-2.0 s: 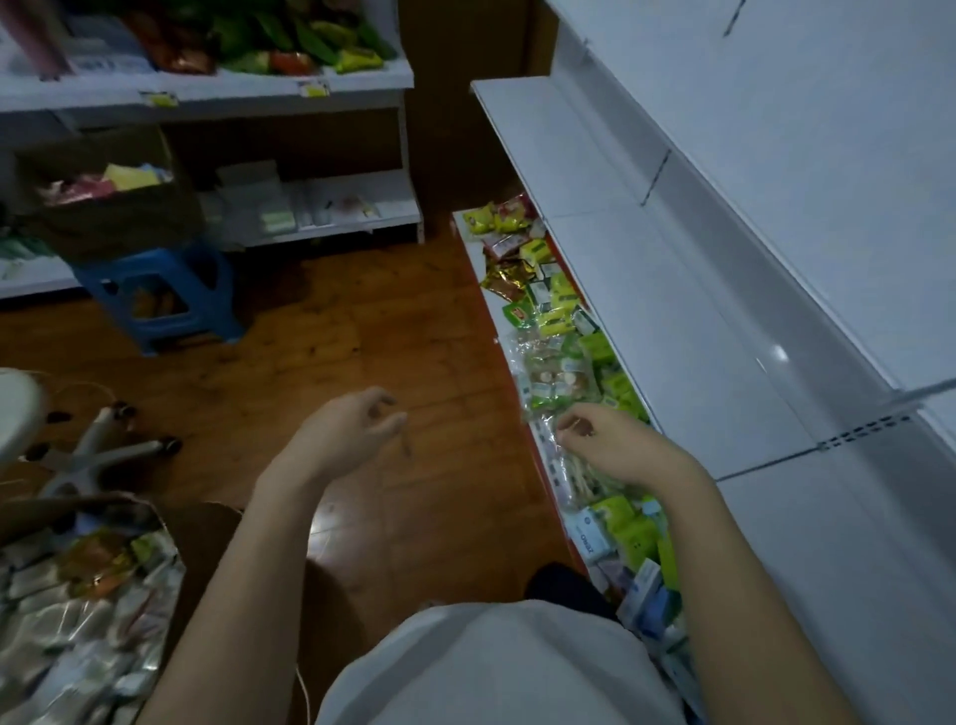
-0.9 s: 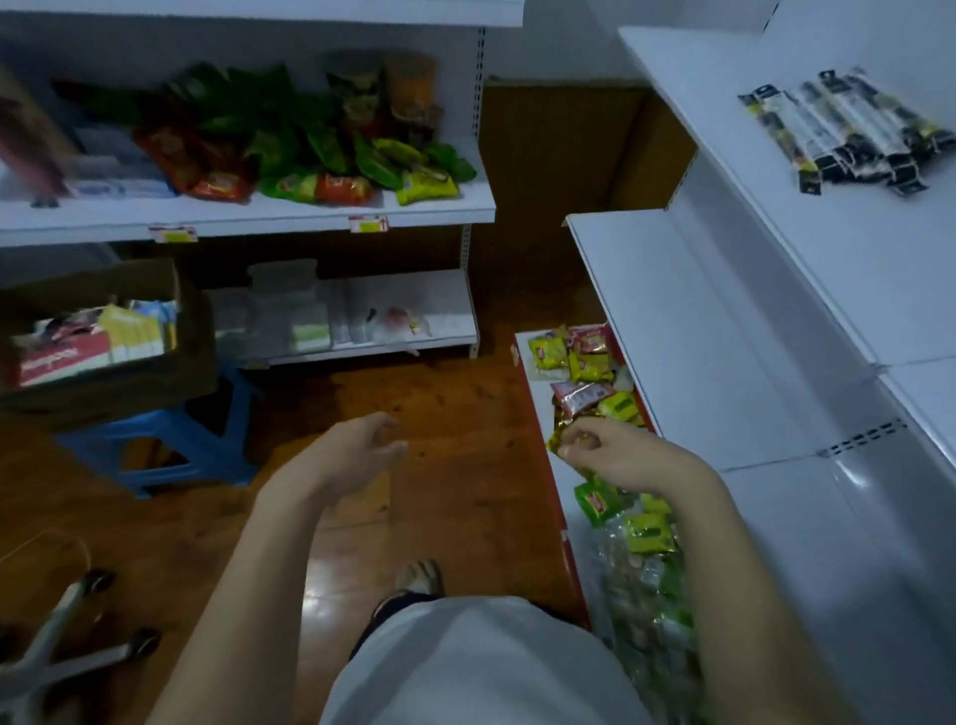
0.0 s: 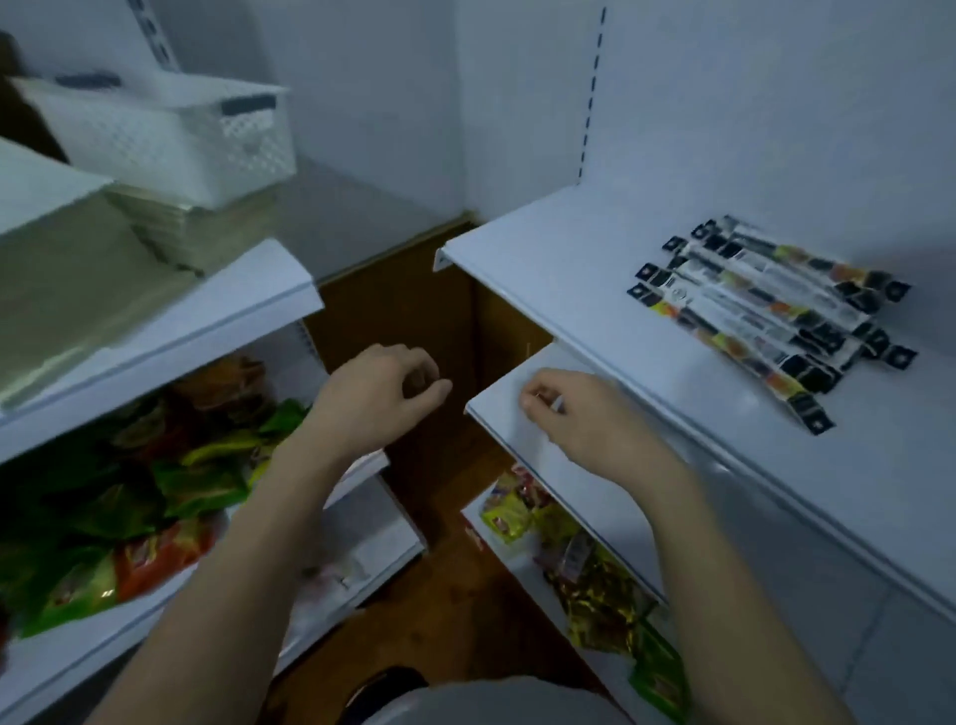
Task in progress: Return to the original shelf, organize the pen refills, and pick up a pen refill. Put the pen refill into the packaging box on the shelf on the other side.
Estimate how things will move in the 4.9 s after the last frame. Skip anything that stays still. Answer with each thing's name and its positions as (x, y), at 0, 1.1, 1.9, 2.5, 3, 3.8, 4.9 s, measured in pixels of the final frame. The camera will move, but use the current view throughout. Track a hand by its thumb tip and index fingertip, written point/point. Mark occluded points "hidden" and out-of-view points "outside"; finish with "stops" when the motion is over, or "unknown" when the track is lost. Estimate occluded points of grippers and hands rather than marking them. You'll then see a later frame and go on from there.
bunch of packaged pen refills: hidden (681, 325) (669, 245) (716, 245) (702, 334) (704, 232) outside
bunch of packaged pen refills: hidden (816, 285) (825, 312) (775, 321) (950, 322) (874, 340) hidden
left hand: (450, 382)/(439, 382) (658, 283)/(662, 296) (649, 252)/(669, 237) (712, 268)/(742, 235) (705, 339)/(717, 338) (715, 256)/(716, 266) outside
right hand: (523, 394)/(524, 413) (785, 292)/(810, 311) (828, 336)/(809, 309) (742, 324)/(773, 320) (907, 314)/(878, 345) (840, 333)/(831, 370) unknown

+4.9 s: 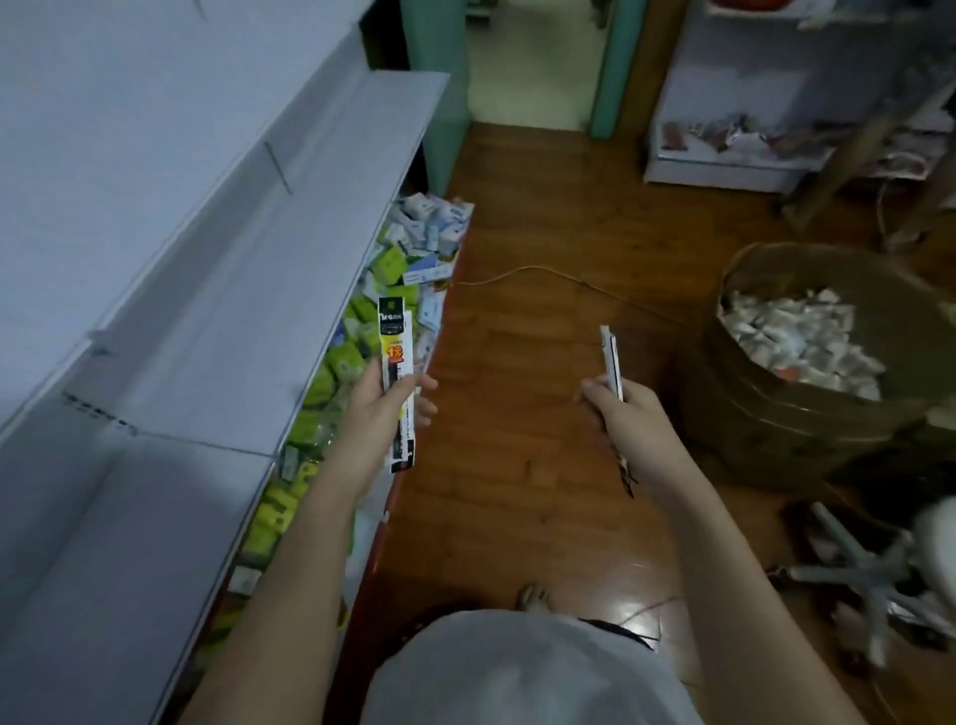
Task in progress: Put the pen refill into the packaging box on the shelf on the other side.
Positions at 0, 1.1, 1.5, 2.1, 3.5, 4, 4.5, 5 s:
bunch of packaged pen refills: (396, 381) (498, 78) (485, 8) outside hidden hidden hidden hidden
bunch of packaged pen refills: (615, 396) (623, 77) outside outside outside outside outside outside
left hand: (415, 375)/(423, 360) (498, 64)/(511, 86) outside/(487, 12) outside outside outside outside outside
right hand: (583, 381)/(575, 405) (633, 44)/(613, 92) outside/(581, 20) outside outside outside outside outside

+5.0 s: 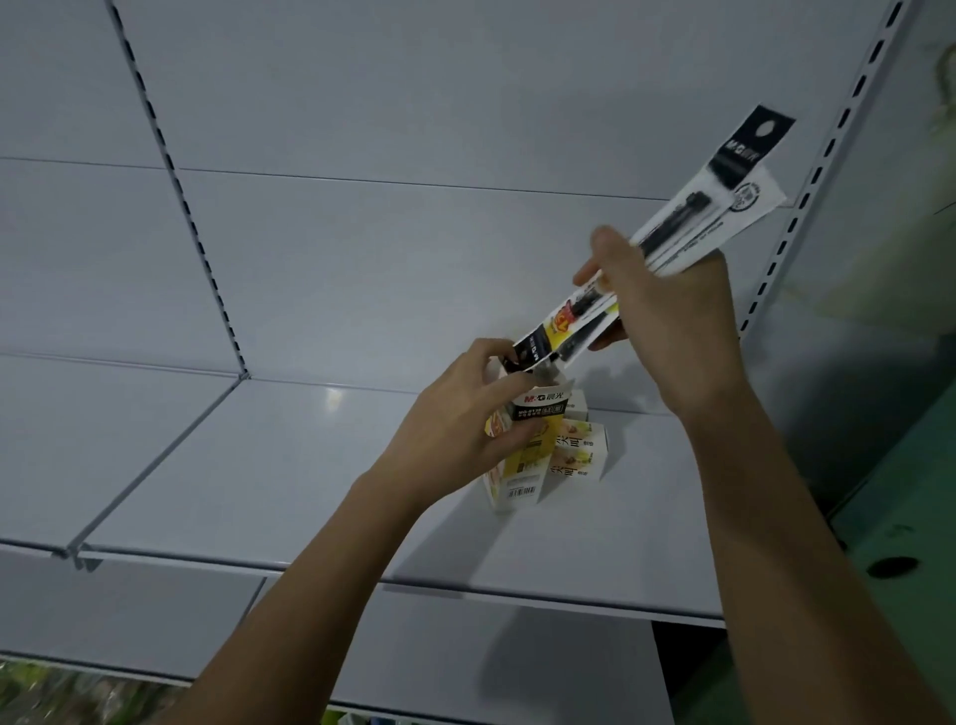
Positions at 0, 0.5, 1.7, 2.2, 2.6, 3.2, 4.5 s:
bunch of packaged pen refills: (657, 242) (599, 259) (566, 294) (575, 271) (568, 296) (560, 268) (550, 317)
left hand: (537, 418)/(546, 379) (536, 417)/(546, 383) (539, 414)/(530, 348) (541, 409)/(537, 349) (541, 406)/(535, 344) (536, 407)/(532, 305) (535, 414)/(518, 333)
right hand: (601, 232)/(581, 274) (557, 262)/(566, 310) (520, 309)/(544, 340) (541, 285)/(554, 296) (524, 327)/(544, 334) (548, 262)/(550, 277) (510, 334)/(526, 319)

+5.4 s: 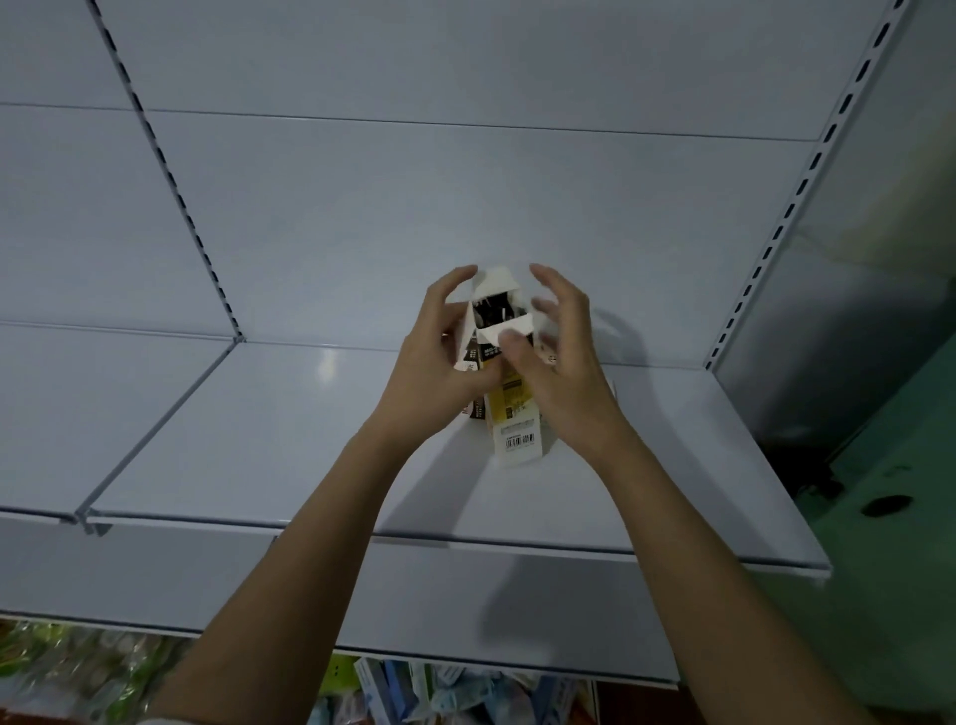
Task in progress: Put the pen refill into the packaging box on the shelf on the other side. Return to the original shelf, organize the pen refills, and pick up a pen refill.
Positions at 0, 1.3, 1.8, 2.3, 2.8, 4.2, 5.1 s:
yellow and white refill box: (509, 384) (549, 448) stops
left hand: (507, 356)/(474, 271) (155, 703)/(139, 636) outside outside outside outside outside
right hand: (498, 331)/(516, 275) (344, 605)/(345, 615) outside outside outside outside outside

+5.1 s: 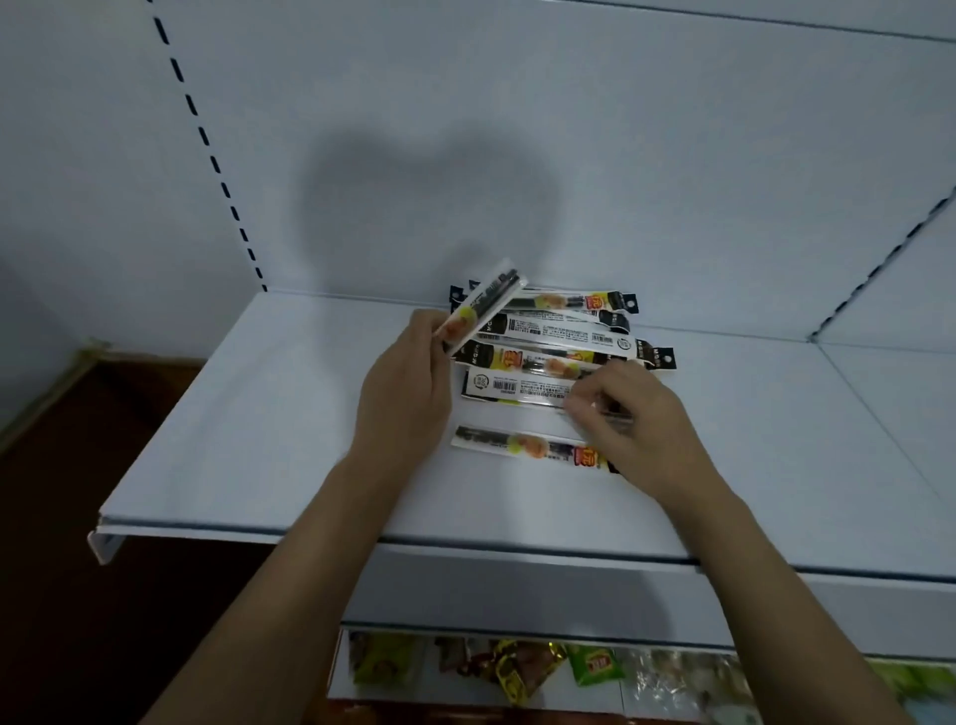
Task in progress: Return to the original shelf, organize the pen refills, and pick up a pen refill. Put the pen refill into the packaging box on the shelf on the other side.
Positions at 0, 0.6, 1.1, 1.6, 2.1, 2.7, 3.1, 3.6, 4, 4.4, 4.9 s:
bunch of packaged pen refills: (475, 311) (522, 306) (515, 378) (505, 397) (490, 333) (545, 344) (584, 333) (883, 570) outside outside outside
bunch of packaged pen refills: (541, 448) (569, 369) (625, 364) (601, 372) (588, 376) (759, 307) (768, 344) outside outside hidden hidden
left hand: (437, 333)/(449, 334) (505, 325)/(498, 318) (518, 375)/(504, 370) (509, 402)/(515, 384) (507, 353)/(477, 349) (574, 341)/(579, 398) (592, 358)/(591, 383) (910, 553)/(927, 605) outside outside outside
right hand: (567, 400)/(571, 402) (607, 385)/(596, 358) (629, 379)/(628, 359) (602, 388)/(592, 353) (591, 396)/(580, 354) (709, 317)/(706, 369) (728, 359)/(718, 385) outside outside unknown

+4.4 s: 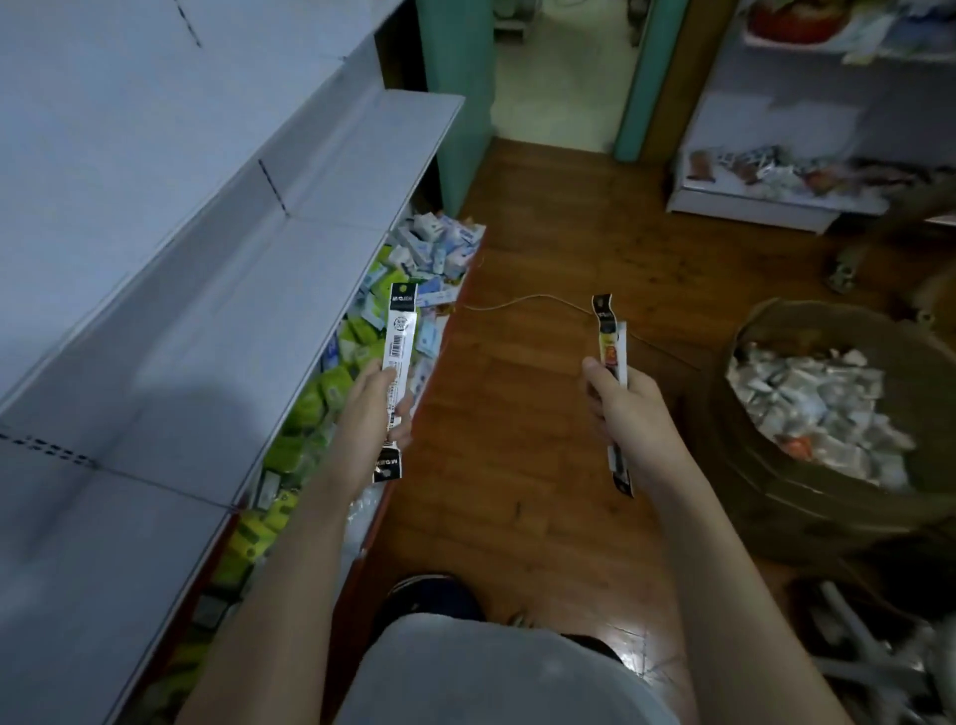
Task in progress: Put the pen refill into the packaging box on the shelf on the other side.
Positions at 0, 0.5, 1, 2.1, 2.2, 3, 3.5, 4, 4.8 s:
bunch of packaged pen refills: (396, 377) (445, 228) (504, 108) outside outside hidden hidden hidden hidden
bunch of packaged pen refills: (614, 389) (600, 216) (626, 120) outside outside outside outside outside outside
left hand: (392, 368)/(413, 376) (443, 226)/(457, 222) (500, 107)/(504, 128) outside outside outside outside outside outside
right hand: (586, 358)/(591, 385) (583, 198)/(581, 216) (609, 106)/(616, 116) outside outside outside outside outside outside

